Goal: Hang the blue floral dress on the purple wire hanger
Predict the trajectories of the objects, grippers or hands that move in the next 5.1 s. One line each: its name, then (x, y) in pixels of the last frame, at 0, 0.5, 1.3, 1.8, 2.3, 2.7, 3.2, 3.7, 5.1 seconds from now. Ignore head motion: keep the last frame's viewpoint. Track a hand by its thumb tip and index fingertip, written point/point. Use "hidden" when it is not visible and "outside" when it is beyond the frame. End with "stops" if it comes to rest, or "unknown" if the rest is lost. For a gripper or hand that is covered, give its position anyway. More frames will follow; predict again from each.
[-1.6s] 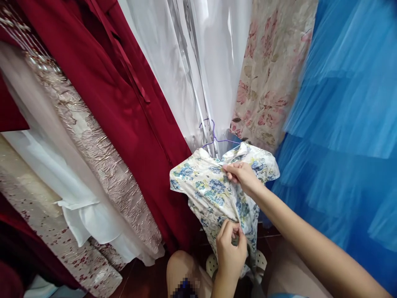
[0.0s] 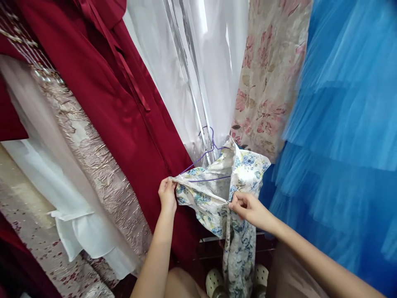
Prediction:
blue floral dress: (233, 207) (230, 202) (240, 205) (244, 202) (244, 211) (248, 228) (246, 274) (272, 251) (225, 206)
purple wire hanger: (212, 157) (212, 157) (212, 157) (212, 157) (212, 157) (212, 157) (212, 157) (212, 157) (220, 151)
left hand: (171, 178)/(172, 180) (172, 194)/(175, 192) (214, 215)/(216, 218) (237, 216)/(239, 221) (232, 229)/(236, 231) (236, 226)/(241, 227) (229, 227)/(232, 229) (232, 257)/(230, 260) (192, 168)/(193, 167)
right hand: (228, 206)/(237, 211) (239, 222)/(248, 230) (254, 221)/(254, 225) (244, 187)/(247, 170) (250, 158)/(251, 163) (253, 188)/(258, 195) (237, 253)/(244, 263) (263, 199)/(263, 209) (257, 173)/(253, 161)

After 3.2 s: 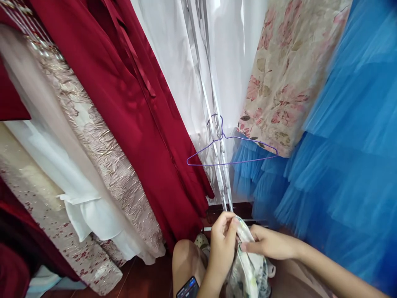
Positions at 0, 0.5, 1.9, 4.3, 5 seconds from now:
blue floral dress: (249, 265) (277, 245) (232, 197) (234, 204) (241, 222)
purple wire hanger: (226, 150) (226, 150) (229, 141) (224, 142) (225, 157)
left hand: (237, 219)/(239, 221) (237, 248)/(234, 251) (198, 158)/(200, 157) (183, 166)/(184, 167) (196, 159)/(198, 160)
right hand: (244, 245)/(250, 255) (276, 193)/(274, 203) (267, 166)/(263, 153) (285, 161)/(267, 165) (303, 263)/(287, 237)

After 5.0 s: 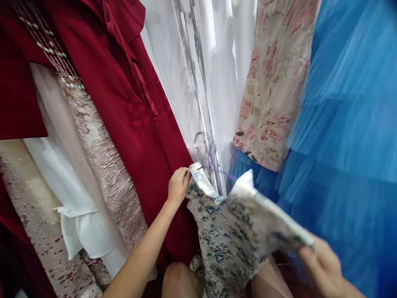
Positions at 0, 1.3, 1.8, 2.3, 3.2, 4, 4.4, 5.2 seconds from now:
blue floral dress: (233, 236) hidden (211, 224) (213, 220) (220, 210) (223, 212) (227, 207) (218, 203)
purple wire hanger: (216, 172) (211, 163) stops

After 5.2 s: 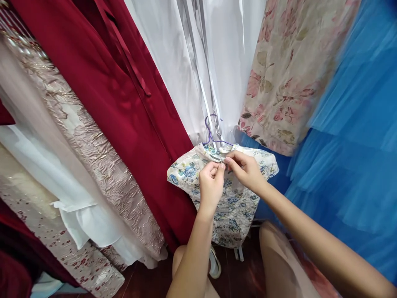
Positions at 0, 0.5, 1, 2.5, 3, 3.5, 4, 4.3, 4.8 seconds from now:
blue floral dress: (226, 195) (232, 196) (228, 195) (221, 200) (232, 216) (248, 255) (259, 222) (231, 216) (227, 191)
purple wire hanger: (214, 142) (214, 142) (214, 142) (214, 142) (214, 142) (214, 142) (214, 142) (214, 142) (209, 149)
left hand: (225, 164)/(227, 169) (225, 161)/(226, 162) (231, 177)/(232, 182) unknown
right hand: (227, 160)/(226, 165) (229, 156)/(227, 162) (232, 150)/(231, 158) (264, 157)/(264, 151) (262, 193)/(258, 184) (254, 248)/(248, 240) (272, 155)/(269, 156) (229, 149)/(231, 150) (235, 151)/(230, 147)

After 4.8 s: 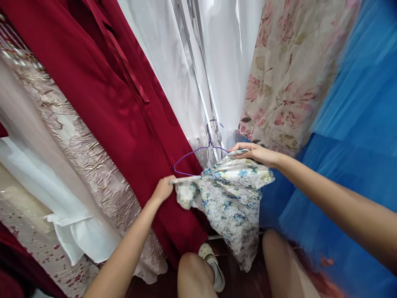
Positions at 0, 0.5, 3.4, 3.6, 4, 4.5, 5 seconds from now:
blue floral dress: (230, 199) (230, 202) (244, 226) (242, 226) (241, 232) (239, 235) (240, 218)
purple wire hanger: (210, 156) (215, 150) (229, 158) stops
left hand: (178, 189)/(179, 191) (184, 154)/(185, 157) (260, 297)/(250, 264) (267, 297)/(254, 265) outside/(252, 273) (220, 281)/(222, 269) (252, 277)/(253, 268)
right hand: (237, 157)/(232, 152) (248, 156)/(244, 161) (283, 276)/(280, 271) (275, 263)/(274, 256) (278, 261)/(283, 272) (270, 275)/outside (256, 282)/outside

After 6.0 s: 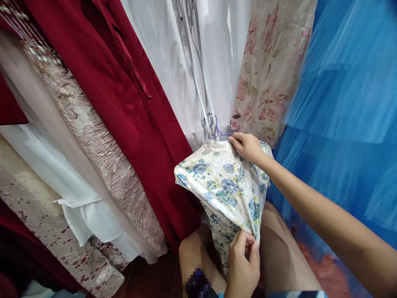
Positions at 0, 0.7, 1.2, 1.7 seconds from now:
blue floral dress: (228, 195) (227, 182) (225, 181) (224, 179)
left hand: (253, 244)/(257, 249) (222, 149)/(226, 148) (209, 141)/(213, 145) (169, 165)/(173, 166)
right hand: (230, 140)/(238, 147) (230, 148)/(230, 157) (223, 159)/(222, 167) (231, 173)/(232, 182)

